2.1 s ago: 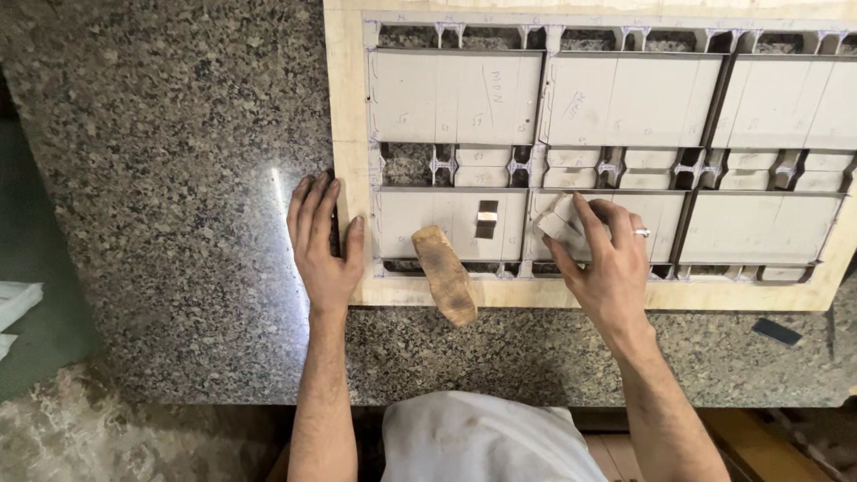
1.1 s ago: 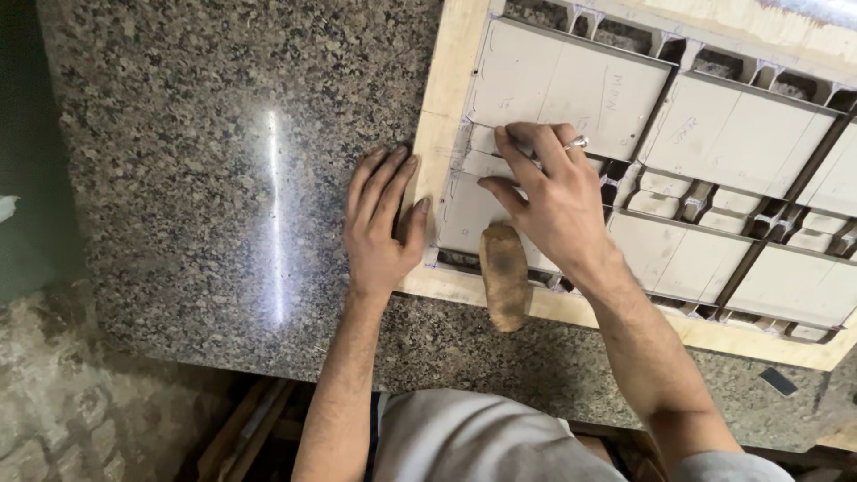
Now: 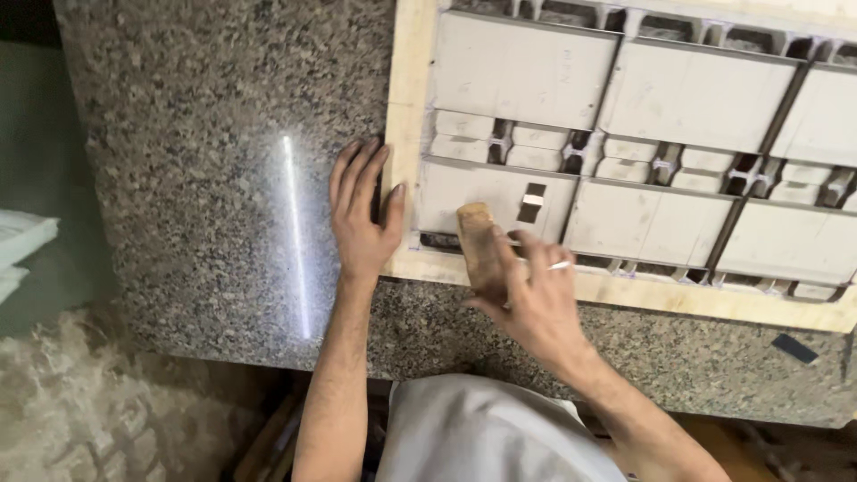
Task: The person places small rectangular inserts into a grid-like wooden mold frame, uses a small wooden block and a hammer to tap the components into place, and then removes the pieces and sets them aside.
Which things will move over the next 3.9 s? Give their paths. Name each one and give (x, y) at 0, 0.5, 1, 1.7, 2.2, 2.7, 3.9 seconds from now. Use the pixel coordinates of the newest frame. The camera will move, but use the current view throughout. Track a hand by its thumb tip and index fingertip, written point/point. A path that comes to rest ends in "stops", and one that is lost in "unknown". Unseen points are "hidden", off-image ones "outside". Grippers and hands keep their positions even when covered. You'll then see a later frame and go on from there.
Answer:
small grey rectangular insert: (462, 137) (462, 137) (454, 130) (459, 135) (460, 133) (460, 128) (446, 116)
left hand: (398, 184)/(382, 150) (459, 172)/(453, 110) (448, 151)/(471, 100) (444, 154)/(463, 106) (445, 151)/(461, 107) (445, 149)/(461, 105) (457, 151)/(458, 110)
right hand: (474, 304)/(504, 231) (487, 299)/(500, 245) (511, 156)/(512, 128) (501, 150)/(506, 143) (516, 147)/(519, 132) (502, 149)/(508, 134) (477, 280)/(501, 223)

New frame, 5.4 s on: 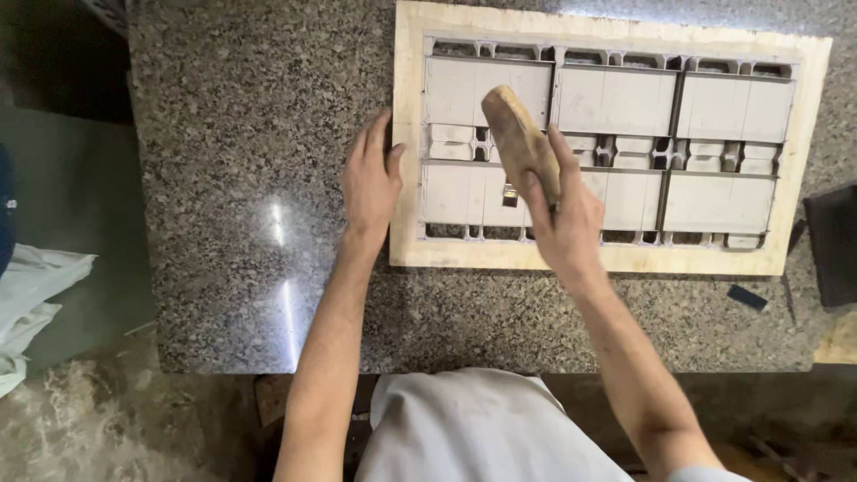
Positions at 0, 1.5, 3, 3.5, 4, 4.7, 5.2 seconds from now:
worn wooden block: (521, 145) (459, 183) (473, 191) stops
hammer with wooden handle: hidden hidden outside outside (838, 282) (431, 196) (416, 185)
left hand: (413, 146)/(390, 110) (403, 175)/(410, 149) (387, 184)/(399, 162) (380, 190)/(381, 168) (386, 195)/(407, 148) (410, 190)/(406, 133) (399, 180)/(398, 130)
right hand: (510, 177)/(522, 133) (460, 210)/(454, 173) (813, 321)/(818, 316) outside unknown

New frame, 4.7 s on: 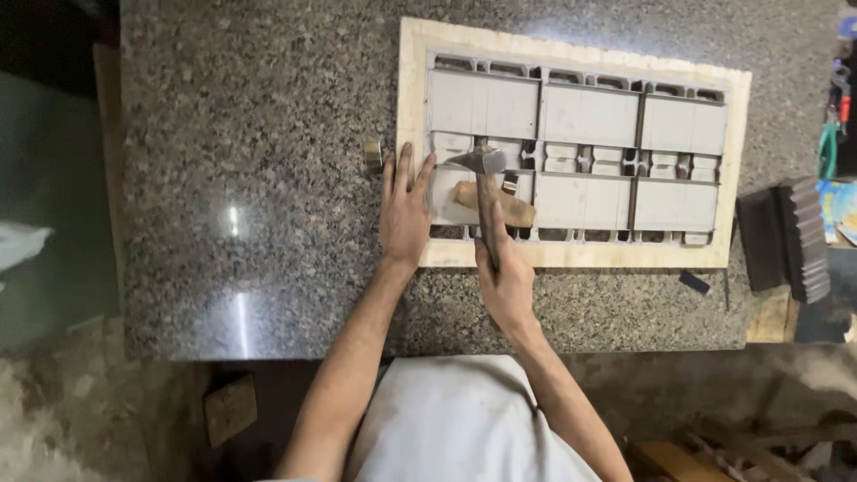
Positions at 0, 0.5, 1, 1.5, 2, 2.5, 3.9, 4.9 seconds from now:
hammer with wooden handle: (489, 214) (474, 205) (500, 213) (507, 201) (484, 190) (540, 191) (661, 252) (661, 252)
left hand: (429, 209)/(432, 156) (419, 199)/(426, 153) (422, 205)/(425, 154) (429, 209)/(425, 156) (425, 195)/(426, 157) (418, 204)/(421, 157) (428, 191)/(441, 169) (398, 182)/(398, 156)
right hand: (483, 252)/(505, 209) (472, 238)/(495, 195) (489, 240)/(514, 199) (497, 233)/(525, 191) (475, 226)/(499, 184) (524, 230)/(557, 192) (722, 264)/(732, 249) (463, 184)/(460, 152)

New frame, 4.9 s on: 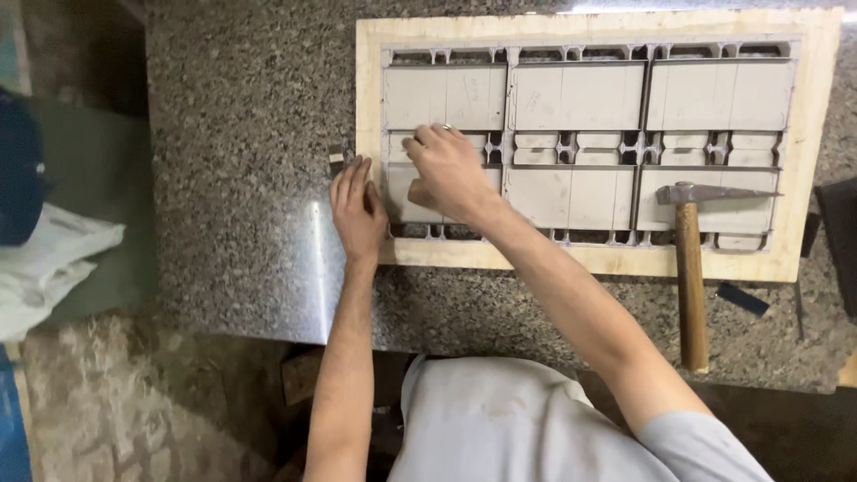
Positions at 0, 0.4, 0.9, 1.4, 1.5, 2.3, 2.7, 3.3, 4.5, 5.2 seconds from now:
worn wooden block: (426, 195) (426, 195) (426, 195) (426, 195) (426, 195) (556, 177) (532, 170) (544, 156) (419, 115) (418, 127)
small bent metal strip: (477, 181) (477, 181) (477, 181) (477, 181) (477, 181) (456, 170) (457, 165) (409, 135) hidden hidden
small dark square shim: hidden hidden (427, 105) (547, 197) (547, 197) (537, 181) stops
left hand: (369, 185)/(366, 162) (376, 189)/(360, 165) (377, 186)/(361, 158) (365, 185)/(359, 165) (361, 187)/(356, 170) (457, 177)/(439, 162) (456, 184)/(448, 169) (408, 147)/(398, 136) (416, 152)/(411, 149) (384, 164)/(371, 152)
right hand: (425, 186)/(420, 155) (406, 164)/(402, 147) (423, 116)/(419, 112) (554, 193)/(561, 184) (530, 196)/(542, 181) (568, 183)/(569, 169) (558, 164)/(546, 169) (567, 134)/(545, 157) (447, 139)/(430, 104) (456, 146)/(431, 113)

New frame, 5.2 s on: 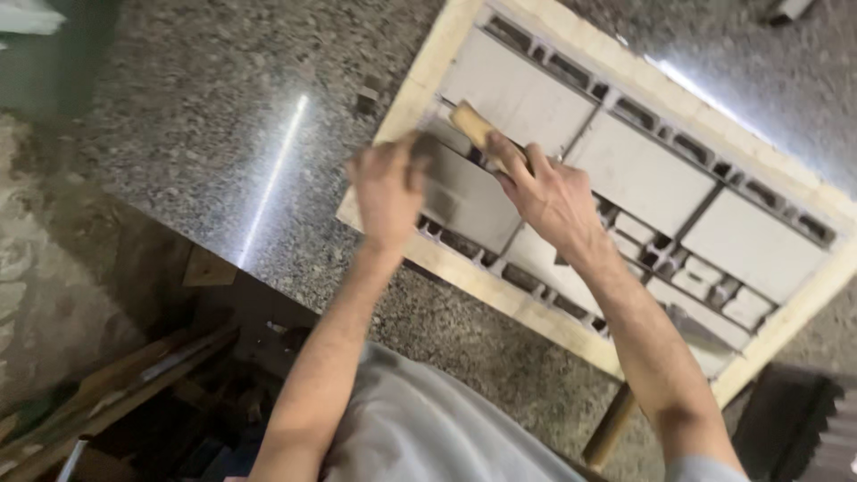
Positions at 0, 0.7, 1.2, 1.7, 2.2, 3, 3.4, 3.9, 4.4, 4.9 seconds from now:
worn wooden block: (483, 139) (491, 130) (525, 122) (477, 141) (517, 148) (500, 183) (529, 206) (527, 211) (524, 206) (519, 205)
small bent metal strip: (368, 95) (368, 95) (368, 95) (368, 95) (368, 95) (368, 95) (362, 102) (412, 115) (422, 119) (423, 119)
left hand: (423, 152)/(416, 131) (375, 139)/(377, 129) (371, 141)/(371, 129) (371, 141)/(370, 126) (366, 145)/(367, 131) (374, 115)/(348, 100) (362, 117)/(358, 104) (412, 130)/(405, 112) (425, 124)/(421, 116) (428, 125)/(423, 121)
right hand: (509, 182)/(507, 137) (504, 180)/(503, 133) (498, 158)/(510, 147) (500, 183)/(496, 142) (499, 184)/(496, 157) (509, 220)/(515, 182) (537, 235)/(556, 198) (532, 241)/(550, 205) (528, 238)/(544, 201) (515, 236)/(540, 194)

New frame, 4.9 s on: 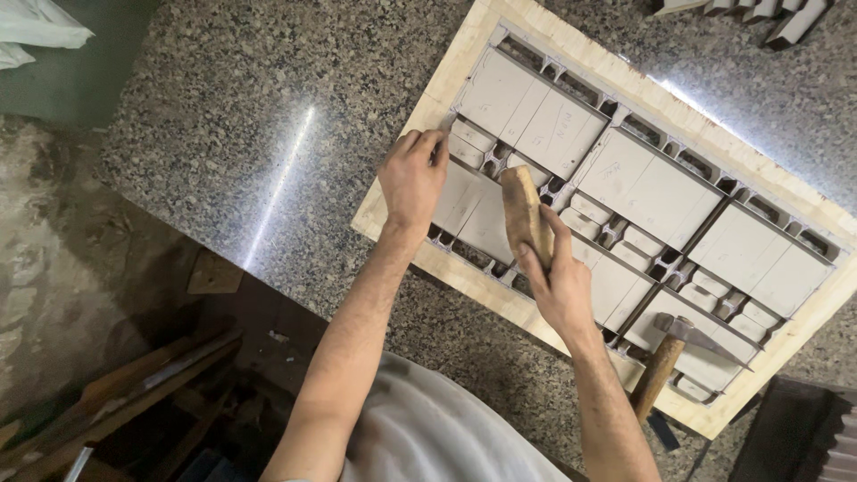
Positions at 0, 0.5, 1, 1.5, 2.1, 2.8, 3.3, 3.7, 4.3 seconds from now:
worn wooden block: (526, 220) (477, 124) (460, 116) (470, 100) (454, 133) (503, 84) (505, 95) (505, 91) (484, 97)
left hand: (445, 140)/(441, 135) (441, 147)/(440, 139) (429, 149)/(433, 137) (431, 151)/(430, 147) (400, 143)/(391, 124) (412, 158)/(422, 141) (414, 168)/(444, 145) (416, 158)/(438, 132) (414, 134)/(412, 106)
right hand: (524, 247)/(548, 209) (483, 168)/(496, 117) (474, 156)/(472, 105) (466, 151)/(475, 106) (482, 166)/(471, 131) (508, 139)/(526, 97) (509, 147)/(520, 99) (494, 139)/(492, 100) (495, 142)/(503, 100)

